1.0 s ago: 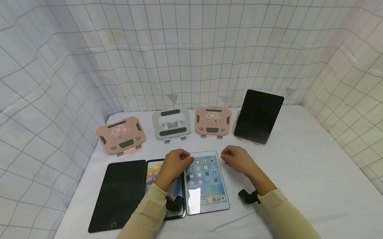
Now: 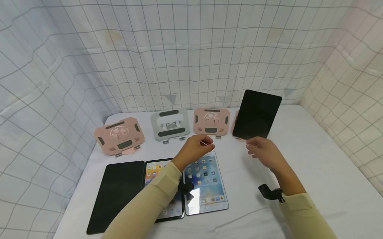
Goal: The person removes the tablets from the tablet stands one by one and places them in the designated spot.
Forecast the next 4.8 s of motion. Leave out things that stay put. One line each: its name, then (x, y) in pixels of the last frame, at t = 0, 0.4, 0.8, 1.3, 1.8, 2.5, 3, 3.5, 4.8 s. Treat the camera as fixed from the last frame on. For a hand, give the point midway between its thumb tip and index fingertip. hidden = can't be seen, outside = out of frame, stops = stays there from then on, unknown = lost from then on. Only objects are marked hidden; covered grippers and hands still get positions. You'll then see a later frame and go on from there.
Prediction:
left hand: (207, 145) (215, 140) (220, 133) (225, 124) (225, 117) (234, 104) (235, 102) (236, 103) (235, 109)
right hand: (241, 144) (252, 141) (261, 140) (268, 133) (272, 122) (274, 110) (272, 108) (272, 109) (274, 113)

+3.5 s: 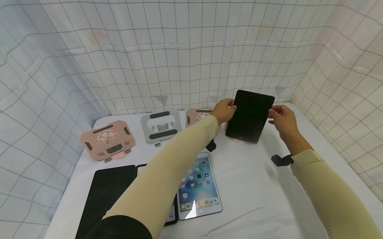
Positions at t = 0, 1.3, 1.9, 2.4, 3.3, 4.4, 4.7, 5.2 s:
black tablet: (250, 116) (251, 122) (247, 134) (244, 144) (241, 163) (236, 174) stops
left hand: (228, 103) (227, 109) (222, 122) (218, 130) (213, 148) (207, 160) (206, 161) (204, 164)
right hand: (264, 108) (266, 112) (260, 121) (256, 127) (248, 142) (241, 153) (239, 154) (238, 155)

